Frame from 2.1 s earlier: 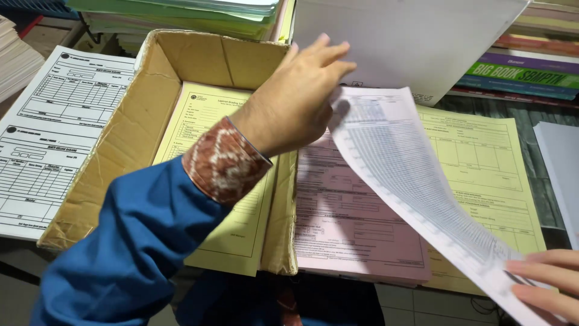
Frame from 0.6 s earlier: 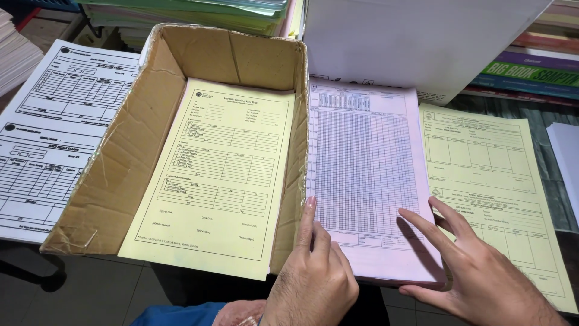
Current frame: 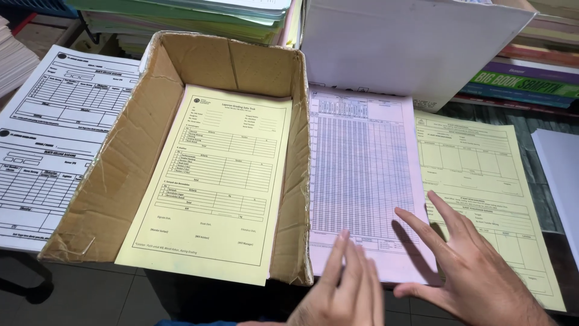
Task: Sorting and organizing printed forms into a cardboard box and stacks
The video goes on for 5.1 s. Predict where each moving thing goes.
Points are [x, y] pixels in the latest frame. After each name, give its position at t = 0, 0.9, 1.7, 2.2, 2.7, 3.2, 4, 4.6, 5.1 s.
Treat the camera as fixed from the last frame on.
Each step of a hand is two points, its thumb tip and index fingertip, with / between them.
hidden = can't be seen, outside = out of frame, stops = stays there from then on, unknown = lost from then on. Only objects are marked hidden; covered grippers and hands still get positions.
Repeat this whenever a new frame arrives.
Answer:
pink sheet with dense grid table: [365, 184] [365, 178] [368, 174] [366, 174] [369, 172] [360, 181] [363, 191] stops
yellow grading report form: [219, 177] [219, 177] [219, 177] [219, 177] [219, 177] [219, 177] [208, 171] [212, 202] [376, 200]
left hand: [371, 276]/[367, 259] [356, 253]/[365, 244] unknown
right hand: [397, 289]/[397, 212] [343, 191]/[326, 163] [397, 103]/[406, 83] [387, 115]/[397, 92] [354, 158]/[346, 133] [340, 174]/[330, 129] [347, 171]/[342, 141] [286, 137]/[232, 96] [400, 136]/[408, 108]

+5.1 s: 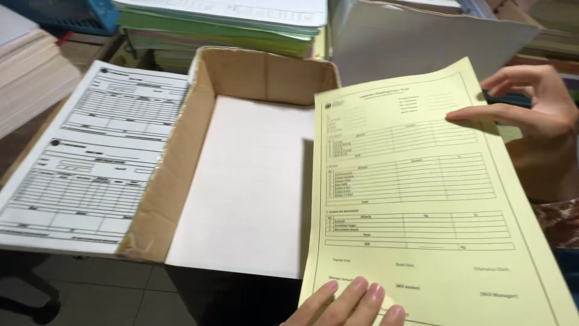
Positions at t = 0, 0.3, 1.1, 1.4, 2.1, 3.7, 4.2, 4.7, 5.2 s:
yellow grading report form: [418, 195] [561, 213] [517, 192] [517, 193] [524, 189] stops
blank white sheet: [253, 177] [253, 177] [253, 177] [253, 177] [253, 177] [307, 194] [326, 184] [347, 173] [371, 161]
right hand: [448, 133]/[455, 108] outside [576, 162]/[567, 146] [569, 163]/[558, 147] [570, 163]/[559, 148] [311, 113]/[312, 112] unknown

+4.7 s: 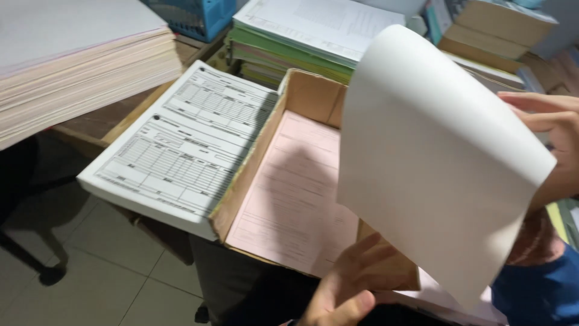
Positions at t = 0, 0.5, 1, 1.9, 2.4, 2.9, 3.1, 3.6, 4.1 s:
blank white sheet: [408, 197] [436, 190] [328, 186] [162, 187] [168, 154] [199, 143] [200, 146] [200, 139] [200, 139]
pink form with faint print: [299, 195] [299, 195] [299, 195] [299, 195] [299, 195] [299, 195] [299, 195] [299, 195] [305, 170]
left hand: [368, 296]/[376, 233] [363, 268]/[368, 225] [273, 247]/[229, 202] [111, 274]/[87, 220] [143, 210]/[105, 168] [127, 165]/[72, 146] [119, 160]/[95, 155] [296, 255]/[306, 230] [282, 233]/[296, 230]

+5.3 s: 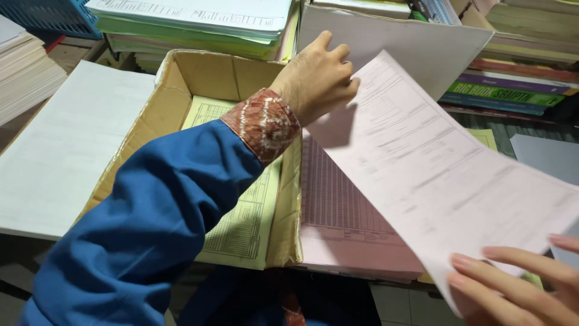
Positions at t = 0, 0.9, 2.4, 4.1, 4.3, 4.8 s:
pink form with faint print: [425, 172] [360, 183] [348, 175] stops
yellow form with grid tables: [240, 208] [240, 208] [240, 208] [532, 223] [506, 230] [452, 194]
left hand: [336, 85]/[333, 88] [360, 268]/[371, 230] [352, 262]/[352, 229] [492, 289]/[495, 270] [489, 287]/[488, 261] [444, 273]/[444, 248]
right hand: outside/[452, 273] [446, 239]/[449, 195] [408, 115]/[410, 89] unknown

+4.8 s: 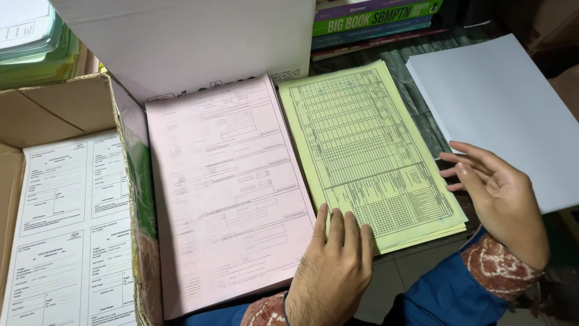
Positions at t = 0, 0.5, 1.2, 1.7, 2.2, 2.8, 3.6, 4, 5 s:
yellow form with grid tables: [365, 154] [368, 156] [372, 156] [240, 159] stops
white four-panel form: [77, 226] [77, 226] [77, 226] [77, 226] [77, 251] [57, 266] outside outside outside
left hand: [365, 255]/[360, 226] [359, 242]/[357, 229] [361, 246]/[360, 233] outside outside outside outside outside outside

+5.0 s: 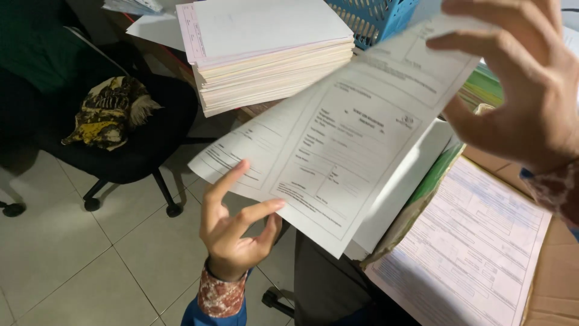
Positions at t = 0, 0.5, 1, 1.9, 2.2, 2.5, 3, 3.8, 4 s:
white four-panel form: [339, 140] [359, 146] [359, 157] [354, 159] [364, 158] stops
pink form with blue smudges: [466, 254] [466, 254] [466, 254] [466, 254] [466, 254] [452, 263] [451, 255] outside outside
left hand: [276, 203]/[279, 202] [306, 214]/[312, 215] [319, 206]/[315, 189] [320, 202]/[295, 178] [448, 317]/[462, 301] [439, 323]/[451, 311] outside outside outside
right hand: [440, 79]/[440, 49] [461, 140]/[439, 135] [416, 121]/[416, 106] [414, 109]/[415, 95] [436, 119]/[443, 87] [528, 219]/[521, 178] outside/[539, 296] unknown

